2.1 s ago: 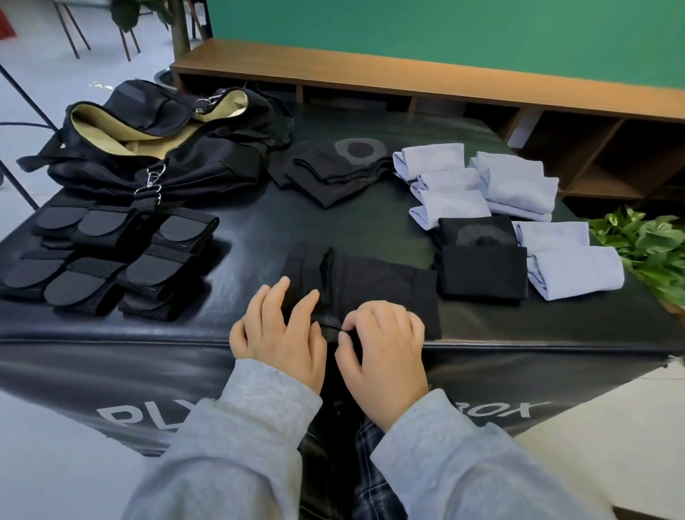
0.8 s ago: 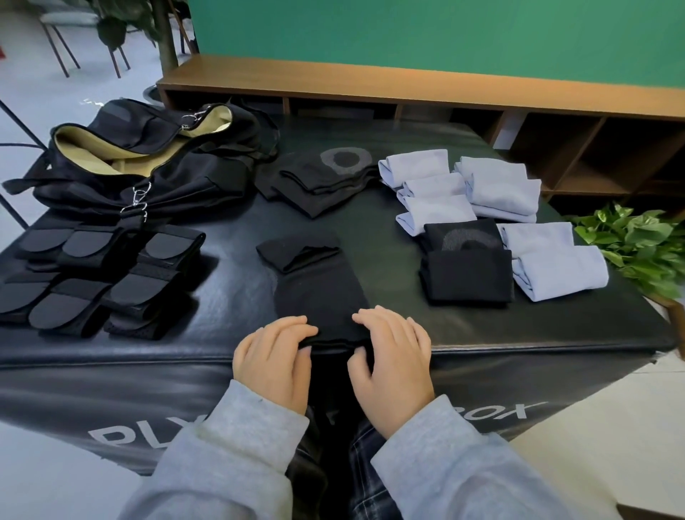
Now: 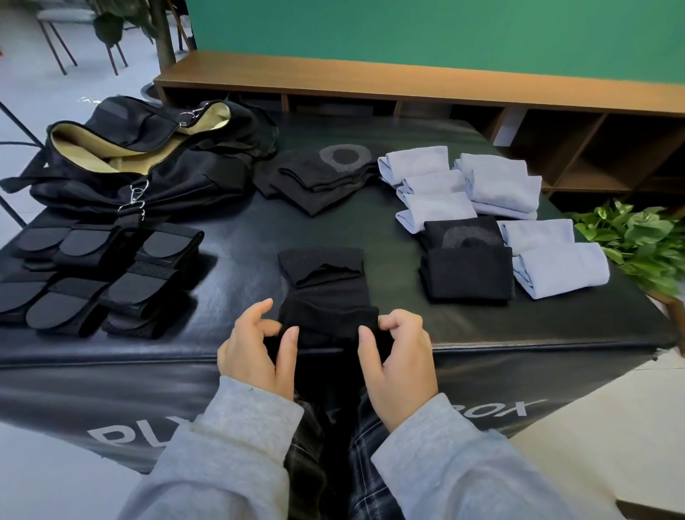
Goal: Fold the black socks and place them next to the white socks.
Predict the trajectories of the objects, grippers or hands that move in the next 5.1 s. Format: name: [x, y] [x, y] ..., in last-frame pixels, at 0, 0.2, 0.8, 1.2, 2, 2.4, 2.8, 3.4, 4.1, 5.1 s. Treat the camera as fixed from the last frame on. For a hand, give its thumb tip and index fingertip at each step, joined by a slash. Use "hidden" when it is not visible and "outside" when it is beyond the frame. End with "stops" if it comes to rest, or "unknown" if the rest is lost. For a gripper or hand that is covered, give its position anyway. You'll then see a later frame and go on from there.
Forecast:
black sock with grey ring: [325, 300] [325, 299] [326, 298] [325, 299] [329, 317] [325, 312] [335, 312] [400, 284] [495, 241] [468, 223]
left hand: [294, 325]/[269, 298] [288, 325]/[269, 310] [319, 340]/[308, 316] [296, 340]/[300, 312] [302, 318]/[289, 295] [292, 306]/[273, 273] [296, 305]/[307, 276] [358, 281]/[385, 272] [454, 245]/[466, 222] [386, 226]/[384, 202]
right hand: [356, 332]/[377, 323] [347, 344]/[373, 327] [358, 340]/[359, 312] [361, 326]/[357, 321] [364, 307]/[366, 308] [356, 293]/[369, 273] [353, 302]/[362, 269] [424, 273]/[439, 266] [520, 229]/[522, 228] [432, 241]/[438, 213]

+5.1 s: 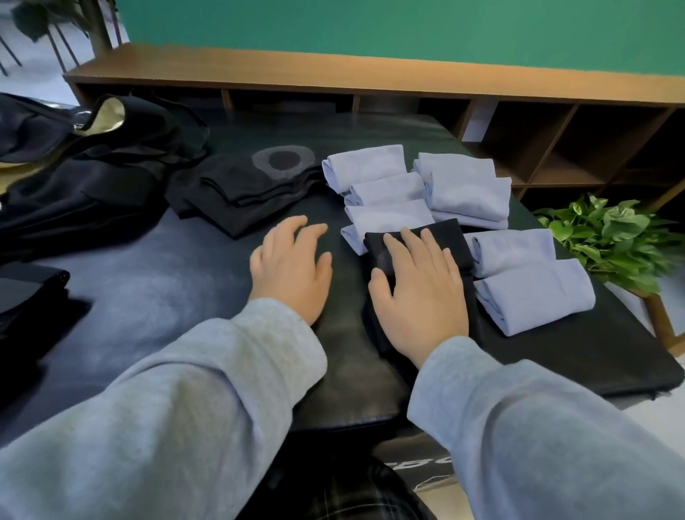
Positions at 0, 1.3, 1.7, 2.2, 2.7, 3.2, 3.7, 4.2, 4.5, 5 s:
black sock with grey ring: [262, 172] [262, 171] [254, 188] [254, 241] [268, 258] [272, 270] [262, 279] [264, 272] stops
left hand: [322, 248]/[320, 217] [264, 220]/[240, 196] [251, 258]/[236, 219] [257, 357]/[266, 321] [248, 345]/[264, 312] [227, 348]/[252, 305] [215, 362]/[231, 323] [215, 313]/[203, 295] [212, 296]/[199, 280] [234, 328]/[256, 319]
right hand: [379, 266]/[388, 228] [383, 275]/[386, 234] [384, 276]/[375, 248] [277, 317]/[266, 271] [307, 323]/[287, 303] [322, 330]/[295, 304] [302, 333]/[290, 317] [310, 304]/[309, 318] [311, 294]/[314, 285] [305, 300]/[309, 289]

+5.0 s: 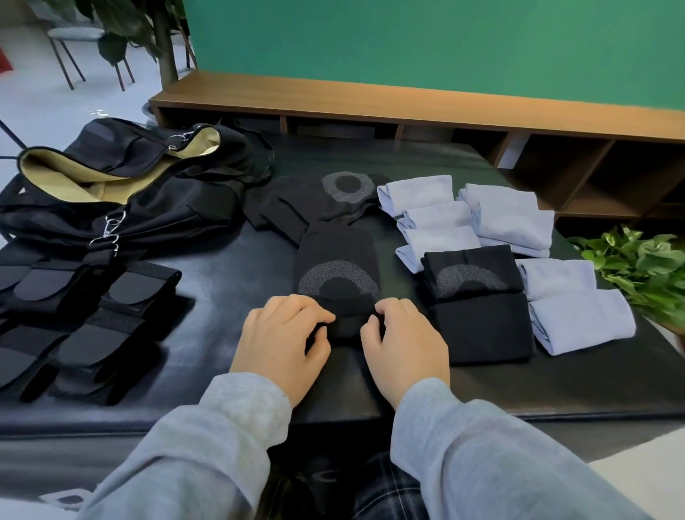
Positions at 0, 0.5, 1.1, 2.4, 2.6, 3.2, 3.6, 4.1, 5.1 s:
black sock with grey ring: [338, 282] [335, 283] [336, 292] [335, 291] [338, 293] [345, 291] [347, 287] [347, 283] [325, 293]
left hand: [319, 328]/[333, 323] [317, 323]/[328, 321] [298, 312]/[282, 314] [279, 305]/[280, 284] [276, 308]/[289, 288] [288, 303]/[301, 277] [313, 294]/[304, 274] [283, 279]/[320, 251] [324, 332]/[327, 324]
right hand: [373, 310]/[373, 300] [367, 316]/[361, 290] [351, 318]/[345, 310] [365, 318]/[364, 306] [358, 322]/[358, 319] [365, 317]/[363, 308] [359, 323]/[353, 324] [365, 318]/[359, 310] [371, 354]/[351, 318]

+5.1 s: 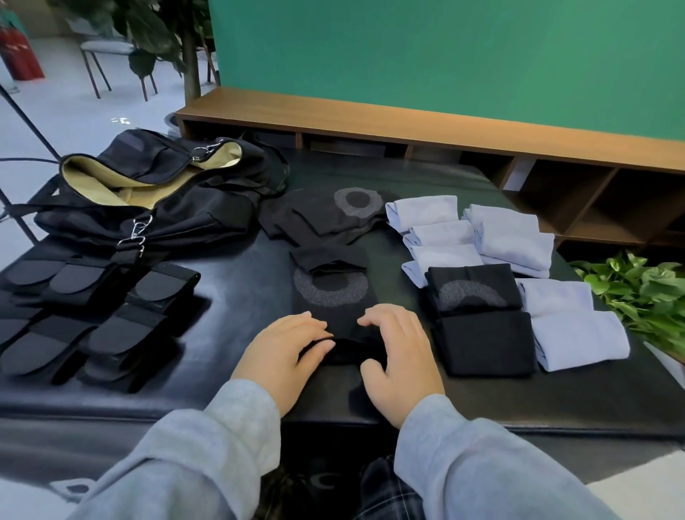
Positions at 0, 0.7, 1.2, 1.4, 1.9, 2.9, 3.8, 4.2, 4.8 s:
black sock with grey ring: [334, 300] [334, 306] [332, 305] [332, 303] [332, 302] [329, 304] [332, 315] [343, 323] [346, 316]
left hand: [331, 337]/[334, 329] [323, 321]/[305, 289] [293, 309]/[284, 295] [295, 310]/[294, 305] [339, 335]/[335, 313] [300, 320]/[314, 299] [320, 325]/[303, 286] [330, 329]/[305, 273] [318, 290]/[290, 269]
right hand: [375, 360]/[357, 325] [369, 316]/[372, 314] [367, 322]/[378, 316] [371, 327]/[372, 321] [364, 332]/[361, 321] [368, 339]/[361, 325] [372, 312]/[365, 299] [385, 309]/[385, 303] [390, 296]/[391, 310]

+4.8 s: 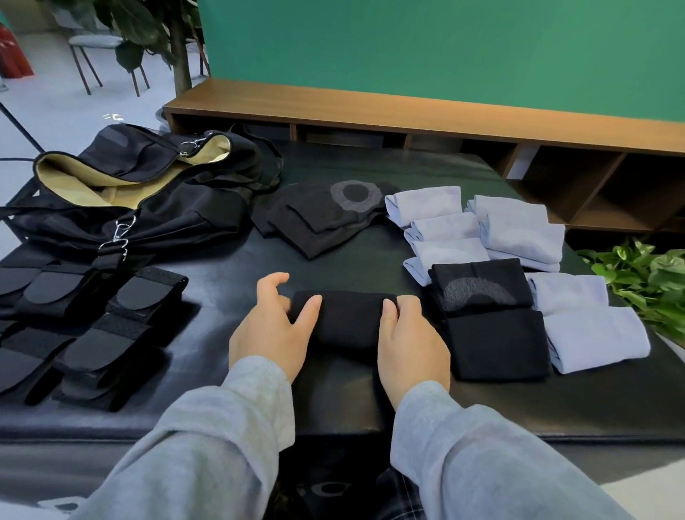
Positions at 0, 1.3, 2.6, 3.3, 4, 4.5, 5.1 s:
black sock with grey ring: [345, 319] [505, 328] [505, 346] [483, 338] [482, 331] [502, 336] [502, 336]
left hand: [314, 292]/[283, 270] [491, 360]/[495, 318] [509, 400]/[500, 318] [480, 380]/[474, 315] [459, 387]/[436, 303] [370, 369]/[342, 298] [322, 278]/[309, 239]
right hand: [392, 297]/[393, 311] [571, 315]/[562, 307] [573, 330]/[554, 320] [495, 368]/[488, 326] [489, 360]/[514, 298] [410, 383]/[408, 323] [324, 327]/[342, 282]

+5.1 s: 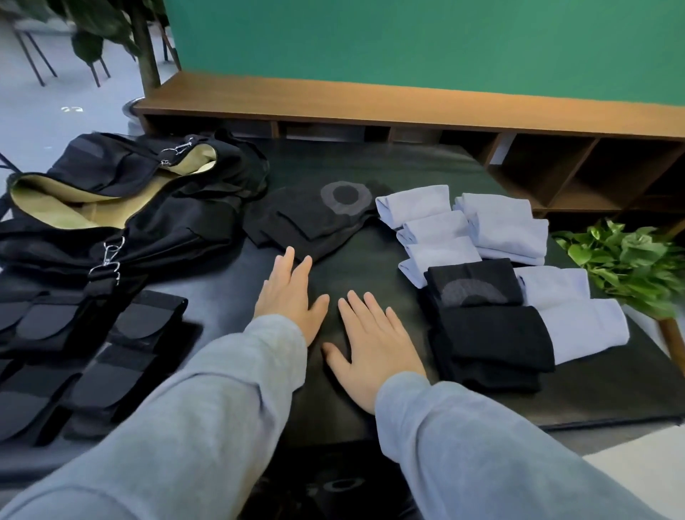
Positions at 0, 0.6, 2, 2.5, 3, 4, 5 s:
black sock with grey ring: [327, 206] [330, 206] [326, 293] [327, 292] [332, 298] [330, 294] [338, 307]
left hand: [322, 288]/[305, 249] [323, 255]/[308, 230] [356, 401]/[372, 357] [313, 350]/[316, 320] [324, 348]/[302, 310] [304, 356]/[320, 352] [311, 361]/[328, 348]
right hand: [328, 338]/[341, 291] [349, 302]/[364, 273] [368, 367]/[351, 343] [359, 354]/[360, 348] [375, 338]/[375, 331] [377, 333]/[369, 306] [373, 336]/[368, 322]

